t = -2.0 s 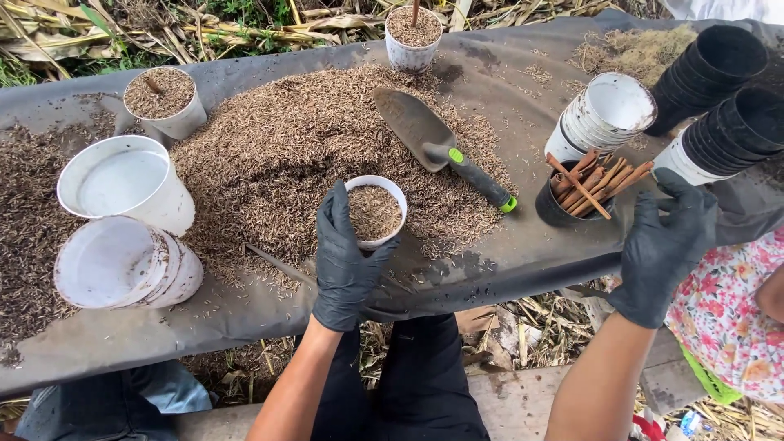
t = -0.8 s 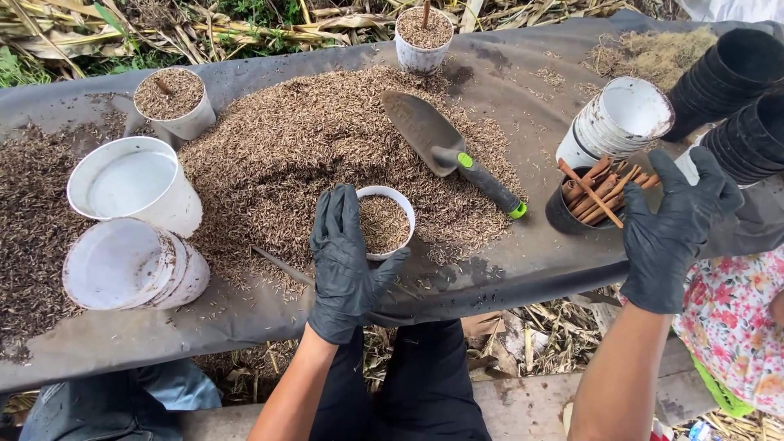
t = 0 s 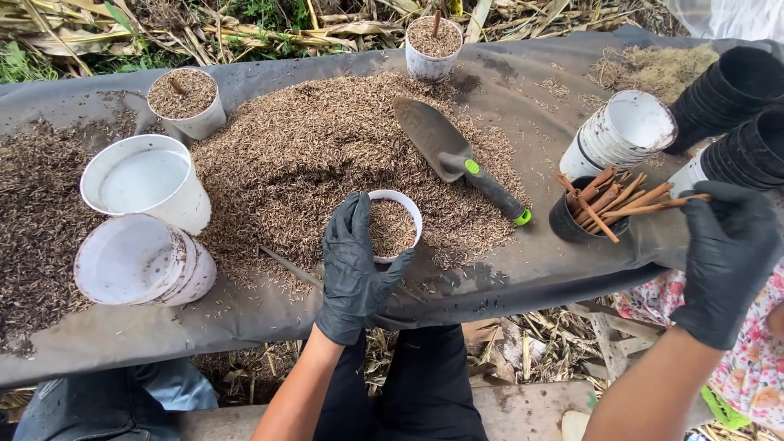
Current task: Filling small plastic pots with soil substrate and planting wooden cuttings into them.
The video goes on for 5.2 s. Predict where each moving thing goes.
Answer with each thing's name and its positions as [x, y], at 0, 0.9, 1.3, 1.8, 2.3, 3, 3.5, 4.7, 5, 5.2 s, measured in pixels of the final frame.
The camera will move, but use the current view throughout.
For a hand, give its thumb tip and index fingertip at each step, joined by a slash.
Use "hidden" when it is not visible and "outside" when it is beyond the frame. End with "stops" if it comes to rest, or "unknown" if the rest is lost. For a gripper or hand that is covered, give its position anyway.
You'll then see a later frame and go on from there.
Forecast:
thin brown wooden cutting: [655, 207] [428, 201] [416, 203] [409, 204] [395, 210] [391, 212] [389, 209] [388, 216] stops
left hand: [409, 247]/[363, 193] [413, 250]/[360, 181] [412, 251]/[362, 184] [413, 249]/[362, 182] [413, 252]/[362, 183] [414, 251]/[362, 183] [412, 249]/[364, 183] [361, 221]/[338, 202] [378, 229]/[351, 204] [397, 251]/[366, 204]
right hand: [693, 198]/[702, 188] [432, 184]/[435, 179] [416, 195]/[415, 182] [400, 196]/[397, 195] [385, 204]/[384, 198] [379, 216]/[379, 209] [376, 215]/[382, 204] [416, 262]/[409, 241] [408, 265]/[398, 240] [407, 261]/[400, 236]

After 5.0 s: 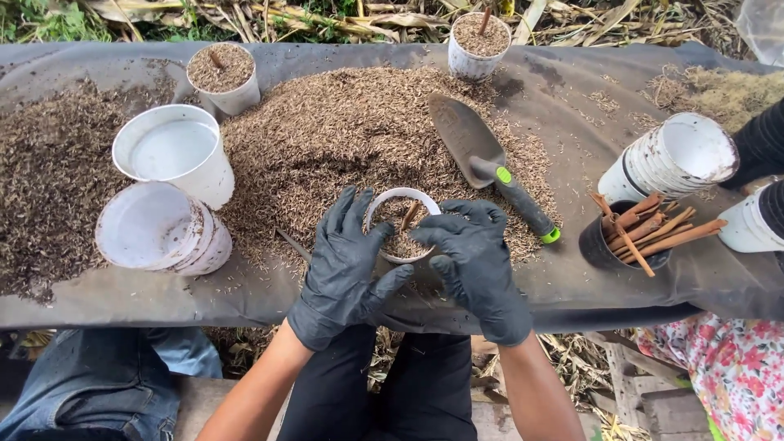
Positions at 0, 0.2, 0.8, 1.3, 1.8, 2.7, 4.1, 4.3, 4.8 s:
left hand: [397, 228]/[373, 198] [413, 253]/[388, 201] [410, 257]/[399, 208] [390, 249]/[375, 222] [422, 256]/[392, 193] [410, 257]/[395, 242] [411, 254]/[408, 212] [413, 256]/[405, 211] [407, 258]/[398, 242]
right hand: [423, 270]/[415, 242] [422, 265]/[418, 238] [419, 239]/[411, 210] [416, 246]/[408, 211] [396, 216]/[401, 212] [411, 269]/[414, 234] [404, 267]/[404, 218] [405, 261]/[406, 214] [395, 280]/[402, 244]

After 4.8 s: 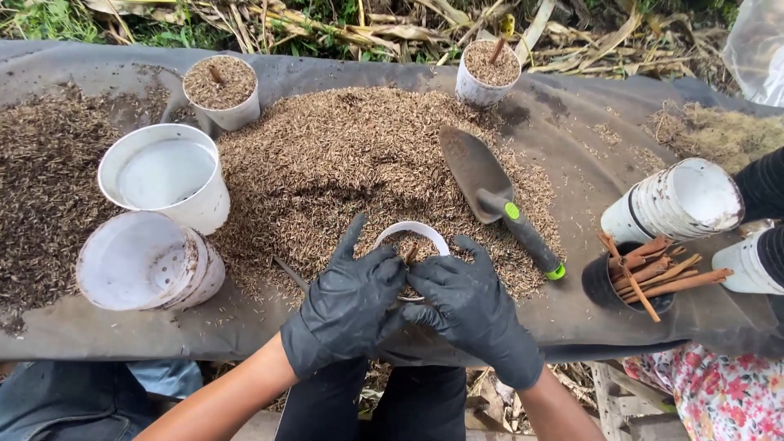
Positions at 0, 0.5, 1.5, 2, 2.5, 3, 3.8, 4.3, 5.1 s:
left hand: [414, 301]/[403, 282] [414, 309]/[403, 250] [399, 302]/[386, 282] [406, 298]/[397, 295] [400, 295]/[394, 301] [417, 299]/[404, 283] [398, 280]/[400, 247] [421, 300]/[415, 245] [411, 297]/[395, 287]
right hand: [401, 324]/[407, 283] [417, 301]/[424, 256] [419, 301]/[427, 291] [414, 299]/[422, 292] [411, 289]/[417, 298] [411, 316]/[414, 278] [432, 301]/[430, 254] [428, 301]/[418, 244] [419, 304]/[426, 284]

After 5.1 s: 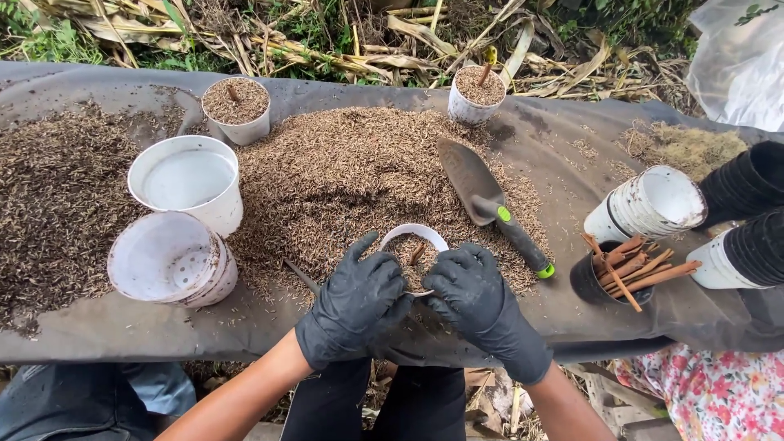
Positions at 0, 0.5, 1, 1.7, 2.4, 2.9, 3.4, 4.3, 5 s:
left hand: [415, 295]/[400, 286] [401, 283]/[393, 277] [409, 303]/[400, 303] [408, 306]/[398, 263] [424, 309]/[406, 250] [432, 305]/[418, 241] [424, 307]/[408, 253] [423, 298]/[404, 279] [416, 287]/[409, 278]
right hand: [422, 302]/[427, 285] [425, 292]/[424, 297] [413, 302]/[424, 300] [435, 307]/[432, 281] [431, 300]/[423, 260] [422, 305]/[412, 247] [438, 301]/[418, 256] [425, 299]/[425, 284] [424, 296]/[428, 290]

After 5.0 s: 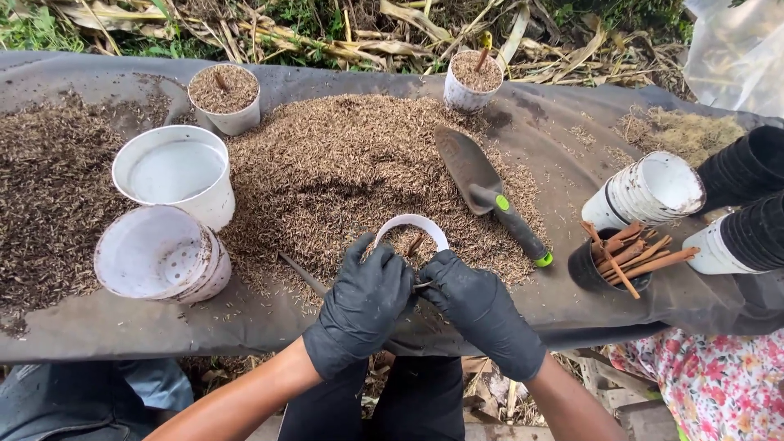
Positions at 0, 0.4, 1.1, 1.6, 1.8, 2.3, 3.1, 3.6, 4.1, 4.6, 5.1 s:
garden trowel with grey and green handle: [489, 195] [489, 195] [489, 195] [489, 195] [489, 195] [489, 195] [490, 197] [521, 239] [531, 339] [492, 267] [533, 264]
left hand: [414, 279]/[406, 271] [410, 281]/[399, 285] [405, 298]/[401, 295] [413, 275]/[400, 275] [419, 291]/[409, 272] [416, 290]/[404, 258] [410, 284]/[410, 245] [397, 287]/[384, 236] [366, 291]/[346, 242] [375, 301]/[359, 248] [400, 289]/[395, 231]
right hand: [422, 288]/[426, 282] [419, 290]/[422, 286] [423, 300]/[414, 302] [425, 299]/[424, 279] [425, 301]/[420, 269] [422, 302]/[417, 259] [504, 236]/[513, 207] [553, 272]/[553, 245] [570, 375]/[558, 334] [524, 287]/[515, 257] [567, 285]/[555, 252]

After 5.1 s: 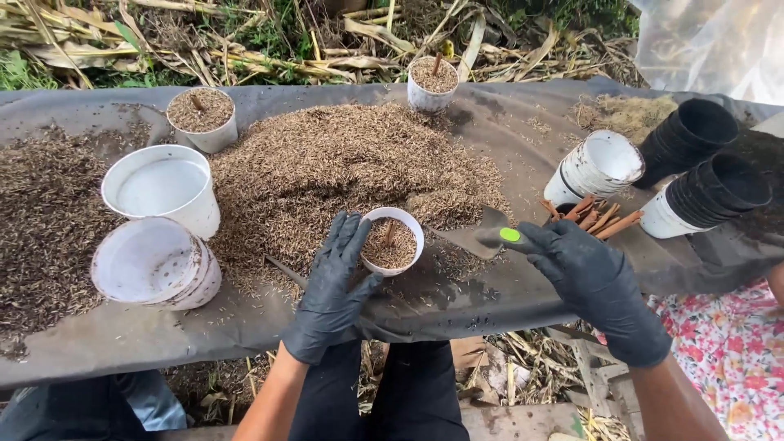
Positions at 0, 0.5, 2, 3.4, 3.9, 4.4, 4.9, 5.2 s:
garden trowel with grey and green handle: [494, 234] [474, 228] [514, 279] [482, 241] [473, 225] [503, 268] [477, 245] [495, 241]
left hand: [381, 273]/[370, 220] [388, 269]/[368, 215] [419, 263]/[368, 203] [407, 278]/[366, 210] [418, 273]/[366, 207] [423, 274]/[369, 205] [410, 272]/[353, 202] [414, 271]/[353, 197]
right hand: [525, 250]/[512, 222] [517, 239]/[501, 209] [552, 304]/[540, 280] [518, 253]/[520, 236] [501, 230]/[524, 217] [530, 296]/[528, 282] [505, 275]/[510, 252] [526, 270]/[529, 244]

